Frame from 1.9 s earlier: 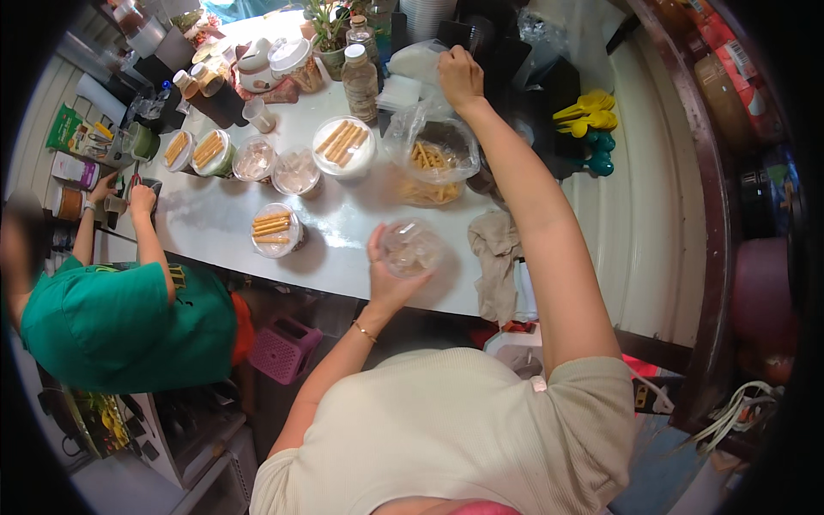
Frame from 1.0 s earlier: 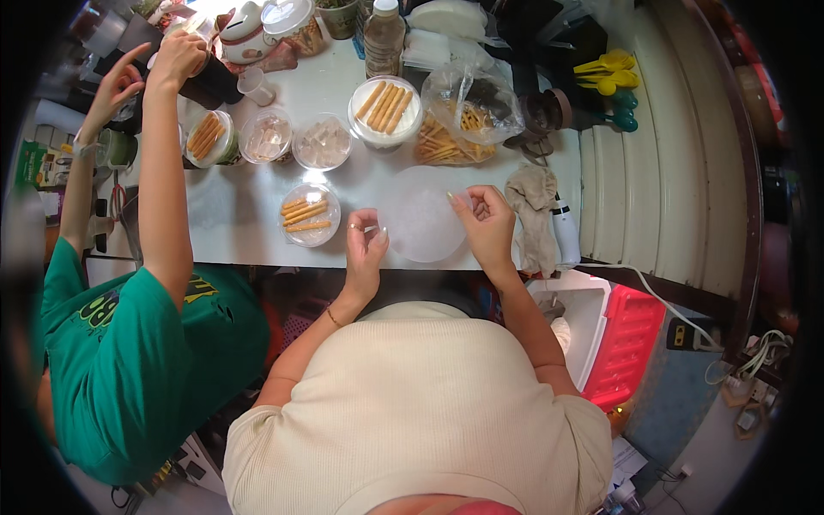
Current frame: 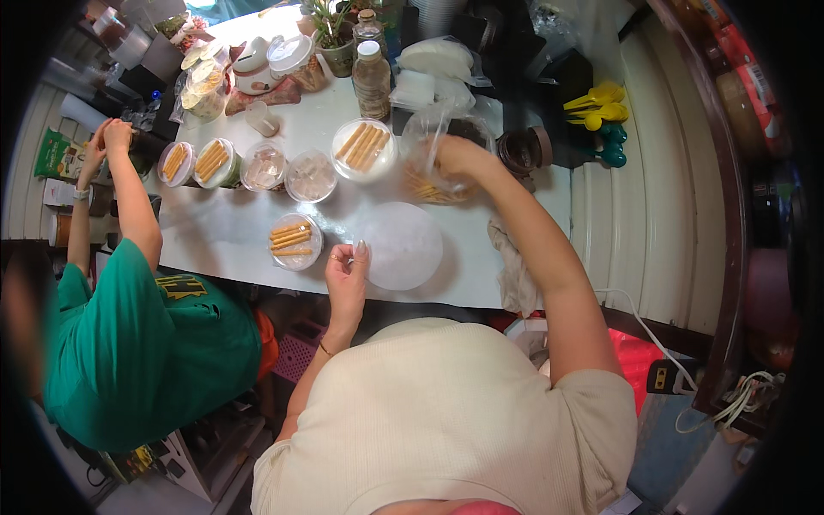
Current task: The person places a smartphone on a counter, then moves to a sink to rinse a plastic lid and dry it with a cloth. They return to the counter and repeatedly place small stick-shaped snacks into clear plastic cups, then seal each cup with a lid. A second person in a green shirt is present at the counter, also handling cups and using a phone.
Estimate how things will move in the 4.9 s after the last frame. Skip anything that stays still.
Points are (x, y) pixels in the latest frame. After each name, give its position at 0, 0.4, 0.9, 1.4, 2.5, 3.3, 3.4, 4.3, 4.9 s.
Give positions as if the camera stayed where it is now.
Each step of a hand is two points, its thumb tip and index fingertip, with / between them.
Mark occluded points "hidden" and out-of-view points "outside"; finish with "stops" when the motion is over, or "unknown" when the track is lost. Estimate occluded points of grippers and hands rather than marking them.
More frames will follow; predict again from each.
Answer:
bunch of snack sticks: hidden hidden (443, 162) (472, 162) (386, 255) (393, 259) stops
bunch of snack sticks: hidden hidden hidden hidden hidden hidden hidden (420, 208) (394, 235)
left hand: (362, 246)/(361, 255) (360, 250)/(362, 255) (364, 249)/(364, 255) (367, 247)/(366, 254) (373, 251)/(365, 255) (372, 248)/(359, 251) (372, 249)/(359, 252) (376, 254)/(360, 254) (376, 255)/(359, 228)
right hand: (434, 164)/(429, 155) (444, 164)/(439, 155) (446, 163)/(444, 155) (467, 165)/(463, 147) (401, 266)/(396, 241) (437, 162)/(444, 153) (431, 160)/(438, 151) (426, 222)/(425, 193) (410, 253)/(406, 229)

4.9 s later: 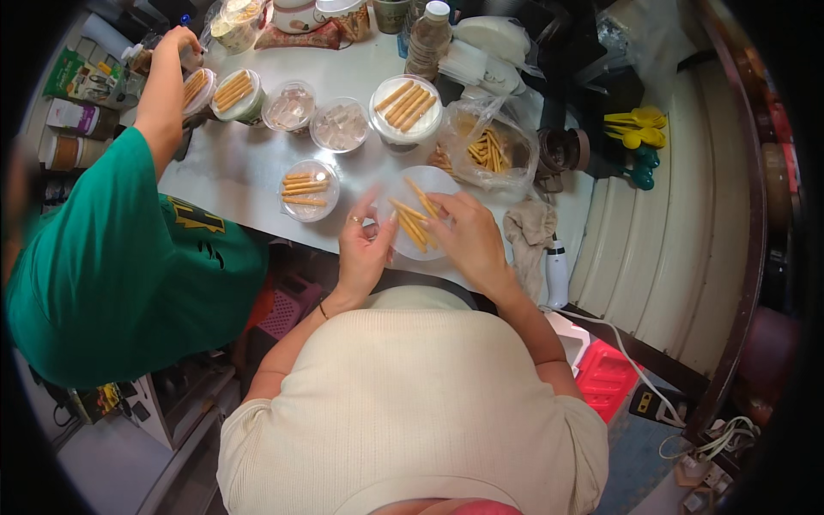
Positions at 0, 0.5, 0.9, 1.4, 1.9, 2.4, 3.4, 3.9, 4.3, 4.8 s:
round translucent liner sheet: (422, 212) (422, 212) (422, 212) (422, 212) (422, 212) (422, 212) (422, 212) (422, 212) (422, 212) (405, 209)
clear plastic lid: hidden hidden hidden hidden hidden hidden hidden (480, 196) (423, 213) (411, 211)
left hand: (395, 219)/(381, 189) (400, 209)/(396, 184) (403, 209)/(404, 188) (390, 223)/(391, 187) (392, 228)/(386, 187) (390, 228)/(387, 189) (387, 229)/(373, 189) (391, 228)/(375, 199) (390, 222)/(391, 218) (399, 219)/(401, 221)
right hand: (431, 225)/(431, 199) (428, 253)/(437, 208) (428, 244)/(435, 211) (433, 243)/(440, 210) (436, 217)/(438, 203) (450, 220)/(452, 208) (560, 128)/(563, 97) (492, 224)/(483, 141) (439, 241)/(420, 191) (429, 250)/(406, 189)

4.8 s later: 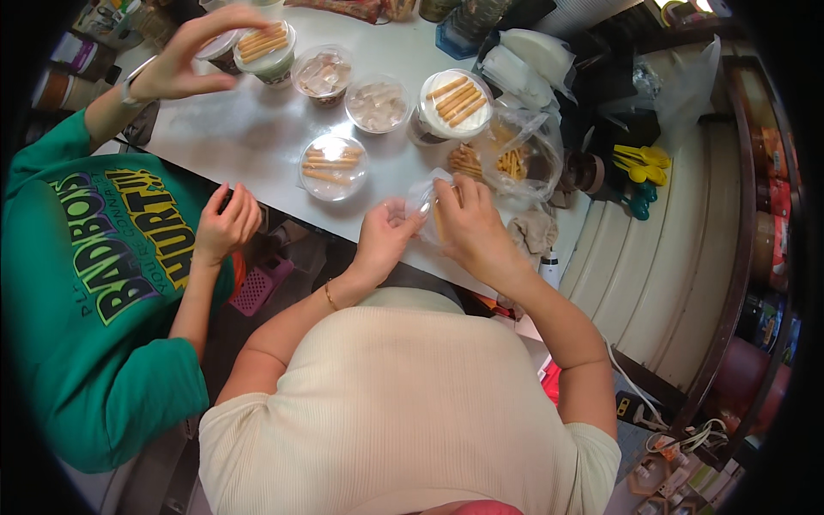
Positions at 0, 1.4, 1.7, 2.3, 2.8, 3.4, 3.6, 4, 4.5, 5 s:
plastic cup of iced drink: (435, 216) (430, 198) (451, 218) stops
plastic cup of iced drink: (379, 104) (379, 104) (379, 104) (374, 96) (418, 111) (416, 119) (412, 121) (409, 119) (415, 119) (427, 114)
round translucent liner sheet: (431, 203) (431, 195) (453, 217) stops
round translucent liner sheet: hidden hidden hidden (541, 54) (565, 59) (431, 110) stops
clear plastic lid: (444, 209) (432, 194) (453, 217) stops
bunch of snack sticks: hidden (427, 201) (446, 223) stops
bunch of snack sticks: hidden (440, 187) (461, 211) stops
bunch of snack sticks: hidden hidden hidden hidden hidden hidden hidden hidden (521, 168) (426, 84)
left hand: (422, 212)/(421, 214) (402, 206)/(401, 216) (401, 213)/(397, 209) (401, 118)/(375, 70) (435, 121)/(408, 68) (389, 117)/(388, 121) (387, 119)/(384, 124) (383, 114)/(376, 121) (392, 121)/(386, 123) (398, 111)/(389, 113)
right hand: (448, 248)/(441, 185) (558, 115)/(562, 103) (570, 74)/(578, 71) (560, 66)/(560, 56) (600, 75)/(597, 66) (458, 74)/(465, 77) (532, 136)/(530, 137) (482, 152)/(490, 154) (518, 179)/(527, 168) (429, 107)/(439, 94)

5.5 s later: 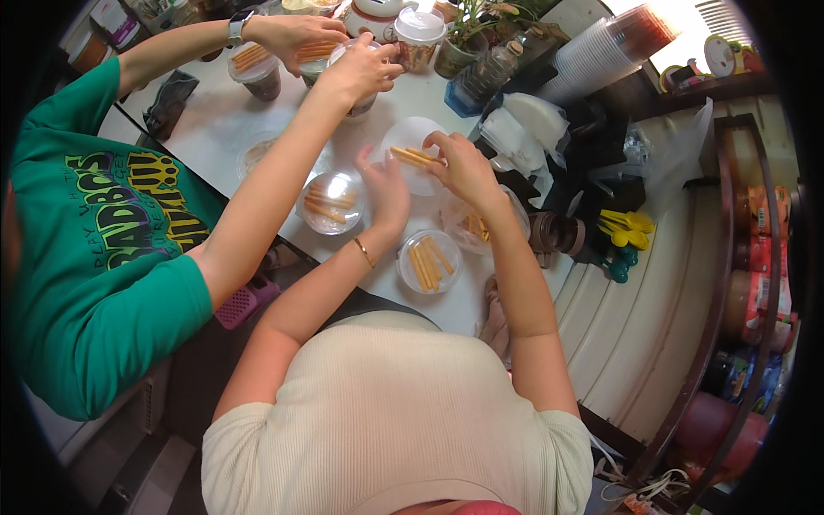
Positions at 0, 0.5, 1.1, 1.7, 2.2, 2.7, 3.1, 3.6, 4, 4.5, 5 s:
plastic cup of iced drink: (411, 165) (415, 164) (411, 163) (410, 161) (413, 162) (412, 162) (414, 163) (414, 161) (410, 169) (419, 169) (428, 169)
clear plastic lid: hidden hidden hidden hidden hidden hidden hidden hidden (306, 124) (328, 141) (383, 131)
left hand: (393, 156)/(382, 149) (398, 159)/(392, 140) (393, 163)/(382, 140) (393, 163)/(388, 139) (392, 168)/(377, 136) (398, 178)/(367, 143) (397, 179)/(363, 147) (399, 176)/(372, 146) (404, 178)/(373, 148) (408, 181)/(399, 159) (404, 173)/(393, 161)
right hand: (425, 169)/(431, 149) (428, 162)/(430, 149) (432, 158)/(434, 149) (429, 153)/(431, 145) (578, 137)/(578, 133) (538, 209)/(534, 209) (470, 218)/(470, 216) (445, 157)/(439, 145) (379, 132)/(369, 116) (344, 167)/(312, 148) (393, 160)/(353, 106)

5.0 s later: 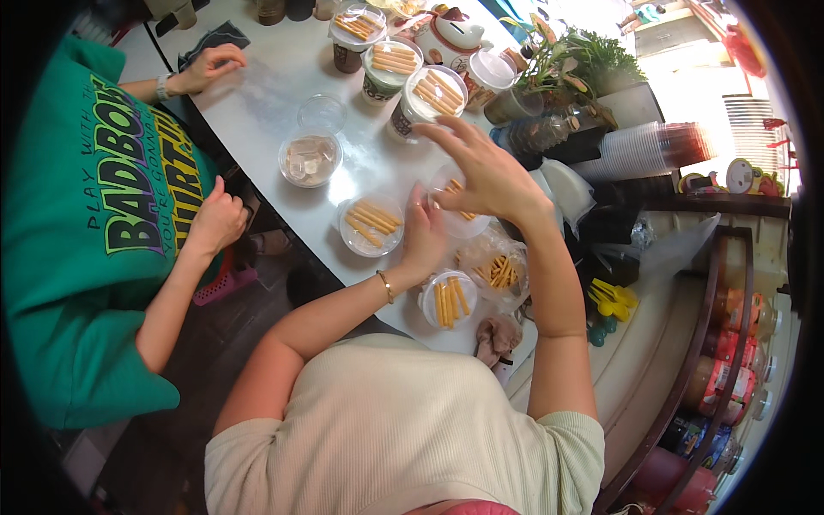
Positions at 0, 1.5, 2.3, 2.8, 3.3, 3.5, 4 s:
plastic cup of iced drink: (310, 158) (310, 158) (310, 158) (318, 160) (328, 161) (333, 162) (353, 174)
round translucent liner sheet: hidden hidden (568, 186) (615, 186) (337, 153) (339, 157) (334, 147)
clear plastic lid: (445, 165) (466, 189) stops
left hand: (434, 204)/(424, 189) (421, 191)/(420, 195) (268, 204)/(258, 186) (346, 176)/(287, 136) (307, 188)/(289, 161) (296, 184)/(288, 168) (401, 264)/(401, 241)
right hand: (441, 194)/(421, 129) (466, 204)/(486, 161) (584, 199)/(584, 190) (609, 196)/(609, 189) (372, 134)/(375, 136) (371, 132)/(381, 133) (492, 275)/(492, 268)

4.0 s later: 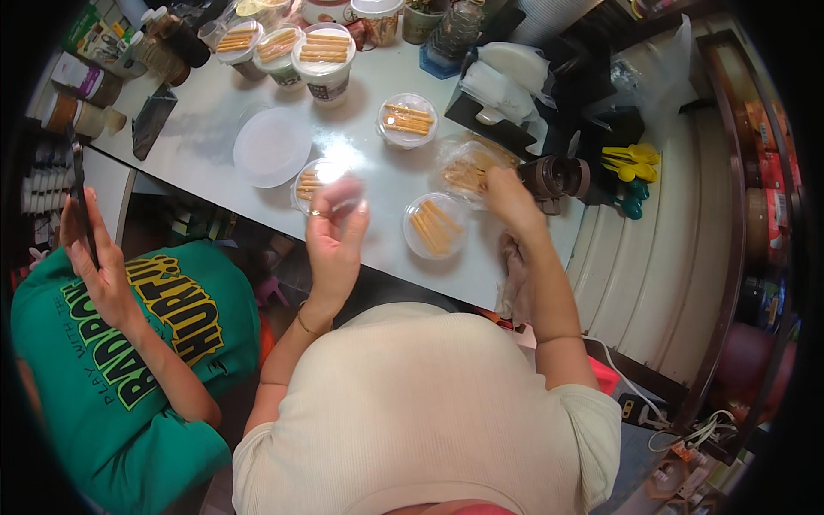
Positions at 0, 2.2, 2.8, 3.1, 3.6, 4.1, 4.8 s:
clear plastic lid: (257, 121) (257, 121) (257, 121) (250, 112) (221, 97) (270, 130) (277, 139)
bunch of snack sticks: hidden (270, 119) (274, 137) (281, 139) (281, 138) (284, 144) (279, 154)
left hand: (361, 208)/(352, 187) (267, 166)/(246, 162) (260, 161)/(244, 150) (265, 166)/(249, 158) (272, 171)/(254, 163) (260, 160)/(266, 156) (265, 158)/(273, 152)
right hand: (488, 188)/(486, 182) (277, 124)/(272, 117) (273, 128)/(269, 116) (249, 125)/(245, 104) (233, 121)/(221, 83) (285, 160)/(252, 126) (287, 169)/(260, 130)

